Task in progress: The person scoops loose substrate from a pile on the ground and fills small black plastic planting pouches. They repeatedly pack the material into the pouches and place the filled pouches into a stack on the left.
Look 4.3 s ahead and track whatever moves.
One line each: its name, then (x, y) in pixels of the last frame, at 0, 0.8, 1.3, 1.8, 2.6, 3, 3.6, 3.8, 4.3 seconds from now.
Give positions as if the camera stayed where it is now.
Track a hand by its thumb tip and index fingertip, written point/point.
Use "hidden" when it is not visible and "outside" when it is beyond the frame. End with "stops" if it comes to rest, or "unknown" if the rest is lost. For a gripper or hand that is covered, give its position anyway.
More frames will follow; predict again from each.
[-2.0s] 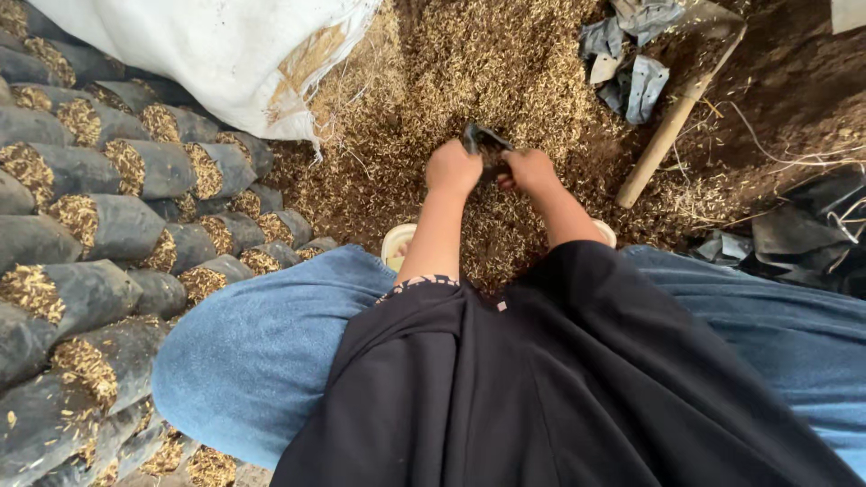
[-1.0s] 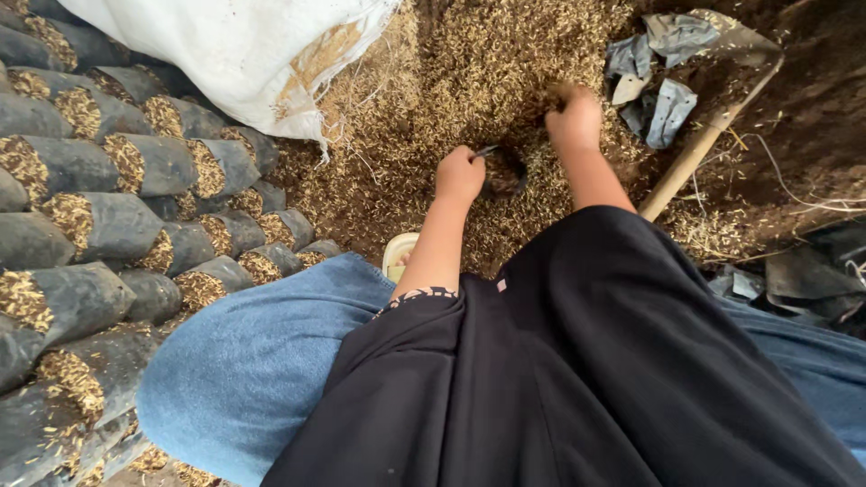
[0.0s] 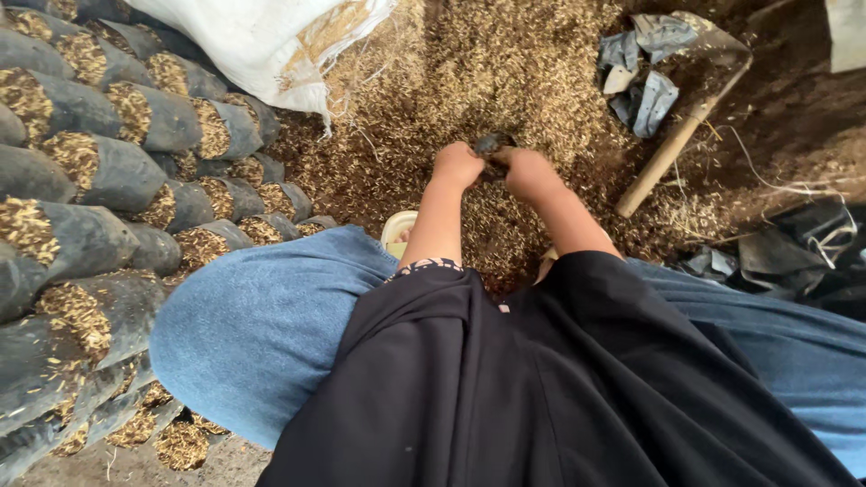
black plastic planting pouch: (492, 153) (487, 164) (489, 165) (491, 155) (499, 154) (506, 164) (489, 161) (488, 156) (490, 154)
left hand: (480, 165)/(477, 166) (427, 139)/(420, 136) (491, 179)/(477, 191) (483, 175)/(474, 178) (481, 150)/(470, 157) (495, 155)/(468, 159) (484, 176)/(486, 191) stops
right hand: (518, 170)/(493, 156) (479, 103)/(457, 92) (511, 174)/(492, 161) (516, 201)/(496, 159) (516, 184)/(512, 176) (540, 155)/(563, 117) (500, 158)/(489, 140) (524, 157)/(499, 140) (513, 201)/(495, 160)

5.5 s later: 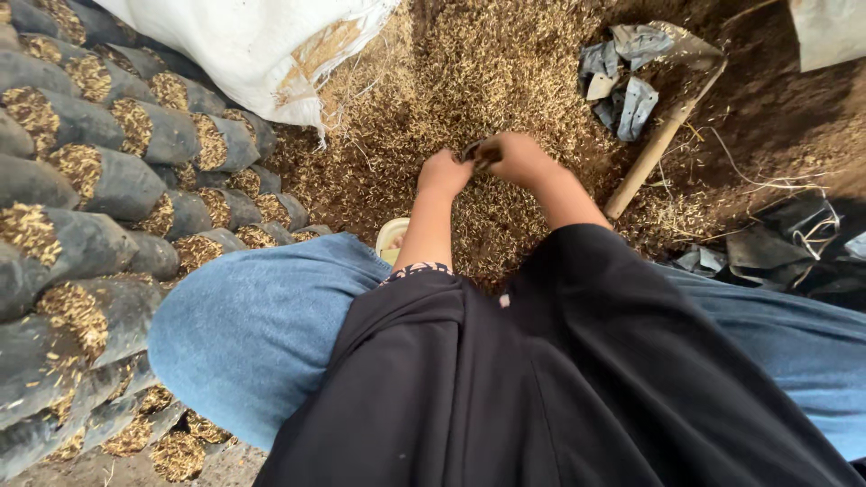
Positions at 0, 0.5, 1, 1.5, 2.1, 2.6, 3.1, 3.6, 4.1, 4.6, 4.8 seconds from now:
left hand: (471, 165)/(457, 165) (470, 170)/(465, 172) (476, 164)/(460, 168) (474, 161)/(460, 160) (472, 155)/(454, 156) (467, 152)/(455, 147) (468, 163)/(460, 163) (467, 161)/(457, 165) (473, 160)/(459, 168) (476, 168)/(459, 173) (474, 169)/(459, 175)
right hand: (493, 169)/(476, 152) (507, 198)/(482, 158) (508, 198)/(485, 164) (509, 201)/(491, 169) (532, 128)/(542, 95) (507, 145)/(501, 138) (499, 191)/(483, 152) (507, 181)/(487, 149) (510, 199)/(492, 167) (520, 172)/(498, 155) (506, 179)/(483, 160)

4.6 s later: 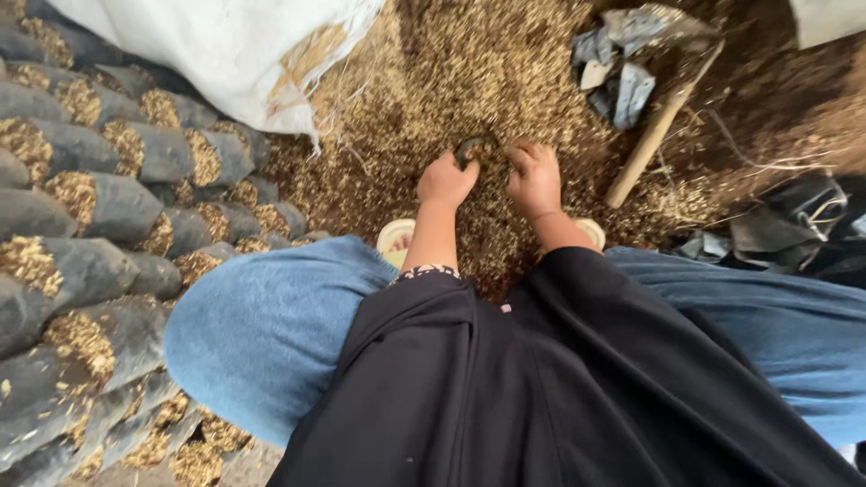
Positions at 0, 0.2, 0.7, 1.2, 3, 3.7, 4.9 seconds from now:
black plastic planting pouch: (478, 153) (474, 156) (487, 170) (482, 158) (201, 189) (283, 451) hidden
left hand: (473, 168)/(457, 174) (471, 169)/(457, 177) (480, 172)/(461, 167) (453, 149)/(454, 149) (131, 207)/(160, 223) (285, 482)/(300, 482) (171, 378)/(181, 350)
right hand: (517, 170)/(494, 154) (503, 178)/(479, 161) (536, 134)/(540, 120) (508, 148)/(498, 138) unknown

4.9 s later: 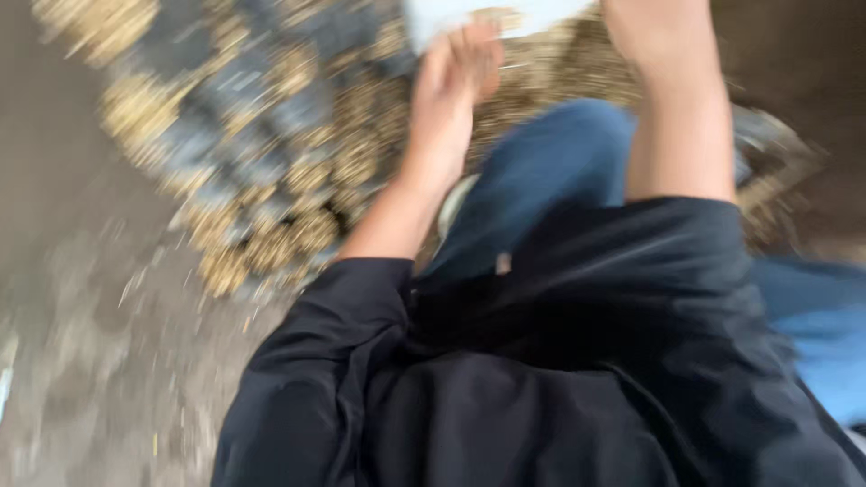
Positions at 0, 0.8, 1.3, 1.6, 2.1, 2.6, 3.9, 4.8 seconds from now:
black plastic planting pouch: hidden (756, 199) (722, 156) (686, 163) (680, 159) (671, 148) (665, 180) (651, 176)
left hand: (475, 59)/(484, 53) (685, 147)/(686, 131) (728, 140)/(718, 134) (694, 150)/(684, 153) (683, 143)/(675, 143) (685, 145)/(680, 146) (670, 150)/(670, 146) (659, 139)/(650, 148)

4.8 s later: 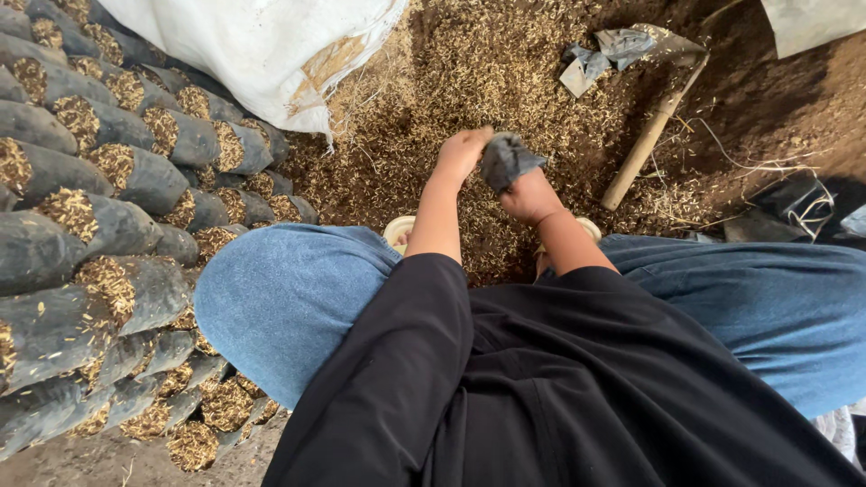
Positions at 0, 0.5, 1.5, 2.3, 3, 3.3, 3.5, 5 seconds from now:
black plastic planting pouch: (507, 160) (502, 155) (510, 168) (511, 150) (488, 160) (479, 157) (466, 153) (494, 155)
left hand: (487, 134)/(487, 141) (477, 140)/(476, 139) (479, 149)/(482, 147) (481, 152)/(480, 150) (500, 178)/(481, 149) (462, 153)/(462, 154) (450, 147)/(447, 148) (473, 149)/(467, 141)
right hand: (500, 189)/(489, 168) (515, 140)/(511, 141) (546, 145)/(549, 152) (514, 132)/(513, 144) (506, 119)/(478, 153) (495, 126)/(490, 138) (496, 142)/(531, 99) (483, 135)/(495, 135)

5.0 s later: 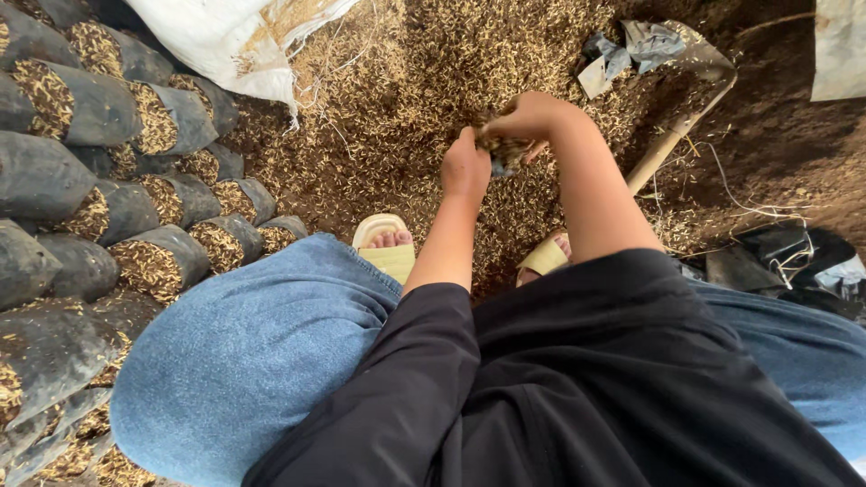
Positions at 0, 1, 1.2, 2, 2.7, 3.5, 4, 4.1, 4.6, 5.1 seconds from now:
left hand: (479, 144)/(473, 131) (476, 141)/(470, 142) (483, 149)/(471, 131) (485, 143)/(471, 132) (485, 141)/(479, 140) (484, 144)/(470, 153) (490, 143)/(478, 137) (486, 148)/(471, 144) (493, 176)/(490, 176) (482, 169)/(479, 167)
right hand: (496, 135)/(507, 132) (528, 166)/(528, 152) (555, 155)/(567, 138) (525, 118)/(533, 94) (517, 157)/(525, 137) (500, 125)/(514, 87) (506, 149)/(511, 140) (513, 155)/(514, 140) (502, 190)/(500, 166) (512, 188)/(499, 170)

